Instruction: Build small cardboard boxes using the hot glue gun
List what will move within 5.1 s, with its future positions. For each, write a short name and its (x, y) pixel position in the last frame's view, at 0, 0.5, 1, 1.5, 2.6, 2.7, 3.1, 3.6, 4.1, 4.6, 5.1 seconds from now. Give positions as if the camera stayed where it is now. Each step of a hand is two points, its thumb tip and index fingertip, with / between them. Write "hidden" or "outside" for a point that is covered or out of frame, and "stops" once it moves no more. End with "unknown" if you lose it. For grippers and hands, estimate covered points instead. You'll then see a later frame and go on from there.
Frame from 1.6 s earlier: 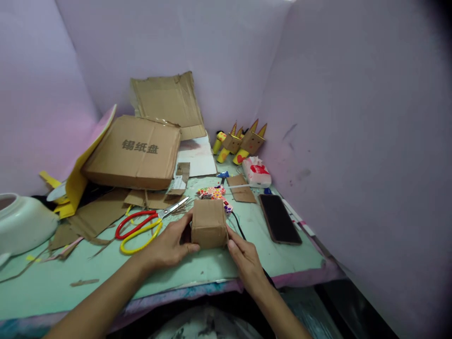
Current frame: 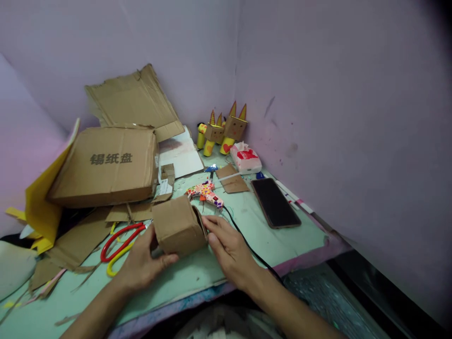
small cardboard box: (178, 227) (185, 218) (185, 219) (184, 220) (182, 219) (183, 218) (182, 219) (183, 220) (186, 219) stops
left hand: (180, 249)/(175, 220) (182, 241)/(179, 212) (181, 244)/(180, 213) (180, 241)/(179, 210) (181, 229)/(186, 234) (181, 229)/(187, 227) (175, 219)/(184, 230) (178, 217)/(175, 207) (179, 214)/(183, 206) (179, 210)/(180, 191) (179, 208)/(189, 196)
right hand: (209, 234)/(197, 219) (204, 225)/(196, 216) (206, 225)/(200, 220) (204, 234)/(197, 225) (194, 225)/(199, 231) (195, 224)/(200, 231) (194, 221)/(200, 231) (192, 217)/(198, 229) (195, 218)/(198, 217) (200, 235)/(197, 217) (202, 236)/(192, 218)

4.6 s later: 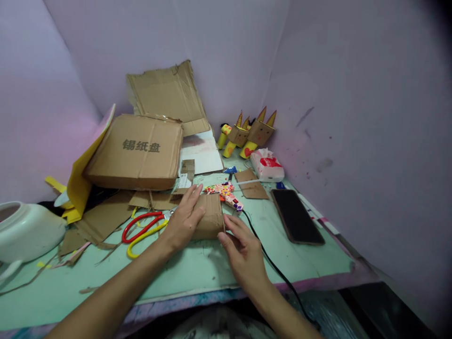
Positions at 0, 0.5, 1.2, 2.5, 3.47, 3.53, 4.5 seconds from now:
small cardboard box: (209, 216) (210, 217) (206, 215) (223, 241) (213, 246) (212, 247) (218, 235)
left hand: (202, 205)/(202, 186) (203, 204)/(211, 193) (190, 196)/(193, 188) (212, 270)/(216, 219) (200, 272)/(208, 226) (200, 269)/(207, 227) (174, 228)/(189, 203)
right hand: (222, 234)/(219, 216) (223, 235)/(216, 216) (218, 242)/(218, 217) (223, 259)/(228, 213) (219, 269)/(217, 223) (218, 269)/(217, 223) (230, 266)/(227, 254)

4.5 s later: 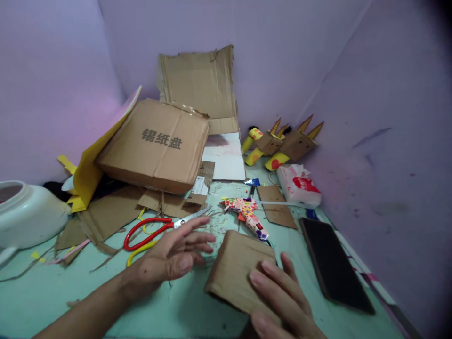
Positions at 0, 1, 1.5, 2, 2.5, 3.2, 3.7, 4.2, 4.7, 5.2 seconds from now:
small cardboard box: (239, 272) (231, 264) (234, 252) (235, 255) (235, 254) (234, 258) (233, 263) (232, 266) (226, 261) (222, 254)
left hand: (190, 262)/(208, 220) (203, 290)/(228, 280) (226, 286)/(224, 245) (228, 286)/(225, 273) (224, 281)/(224, 270) (220, 286)/(216, 214) (222, 292)/(215, 215) (235, 306)/(228, 225) (226, 294)/(220, 228) (222, 286)/(213, 222)
right hand: (252, 323)/(254, 315) (251, 337)/(247, 247) (243, 284)/(241, 261) (236, 283)/(243, 267) (237, 284)/(244, 272) (237, 298)/(250, 244) (234, 309)/(250, 233) (227, 298)/(252, 239) (227, 291)/(248, 239) (235, 291)/(246, 287)

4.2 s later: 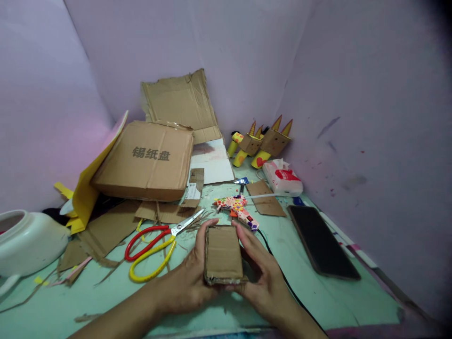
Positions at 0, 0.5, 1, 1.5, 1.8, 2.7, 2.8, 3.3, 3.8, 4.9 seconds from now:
small cardboard box: (224, 254) (220, 252) (215, 246) (216, 241) (219, 239) (214, 242) stops
left hand: (231, 289)/(218, 220) (224, 283)/(211, 224) (219, 277)/(205, 220) (224, 273)/(205, 213) (213, 264)/(209, 213) (203, 267)/(206, 240) (200, 268)/(206, 237) (201, 266)/(207, 239) stops
right hand: (224, 285)/(237, 227) (224, 280)/(235, 228) (228, 275)/(238, 270) (231, 261)/(240, 264) (236, 243)/(244, 245) (231, 258)/(239, 264) (230, 257)/(238, 264) (231, 261)/(239, 266) (233, 262)/(241, 268) (244, 207)/(253, 214)

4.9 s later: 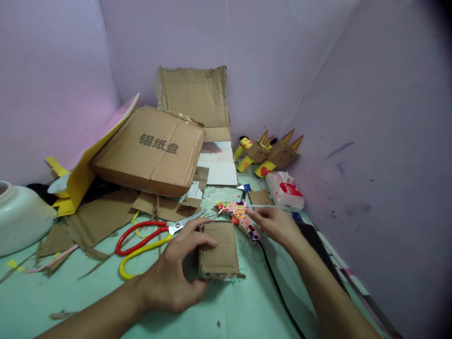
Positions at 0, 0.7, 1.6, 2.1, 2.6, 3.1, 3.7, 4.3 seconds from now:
small cardboard box: (218, 250) (217, 251) (217, 255) (218, 254) (217, 255) (216, 246) (213, 242) (222, 248)
colorful patterned hot glue gun: (239, 215) (302, 257) hidden hidden hidden hidden (239, 211) (244, 213)
left hand: (200, 274)/(215, 246) (205, 277)/(210, 218) (202, 279)/(215, 230) (205, 277)/(215, 230) (205, 278)/(215, 229) (202, 272)/(208, 217) (200, 264)/(201, 212) (208, 279)/(207, 217)
right hand: (247, 214)/(256, 223) (287, 274)/(290, 270) unknown

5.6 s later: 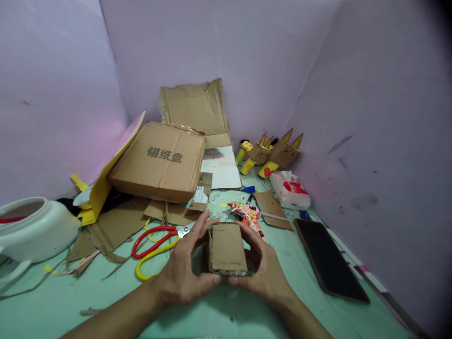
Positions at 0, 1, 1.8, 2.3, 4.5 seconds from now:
left hand: (215, 275)/(208, 213) (220, 277)/(212, 216) (219, 281)/(219, 224) stops
right hand: (227, 283)/(233, 224) (222, 277)/(231, 223) (223, 284)/(230, 225) (232, 300)/(236, 219) unknown

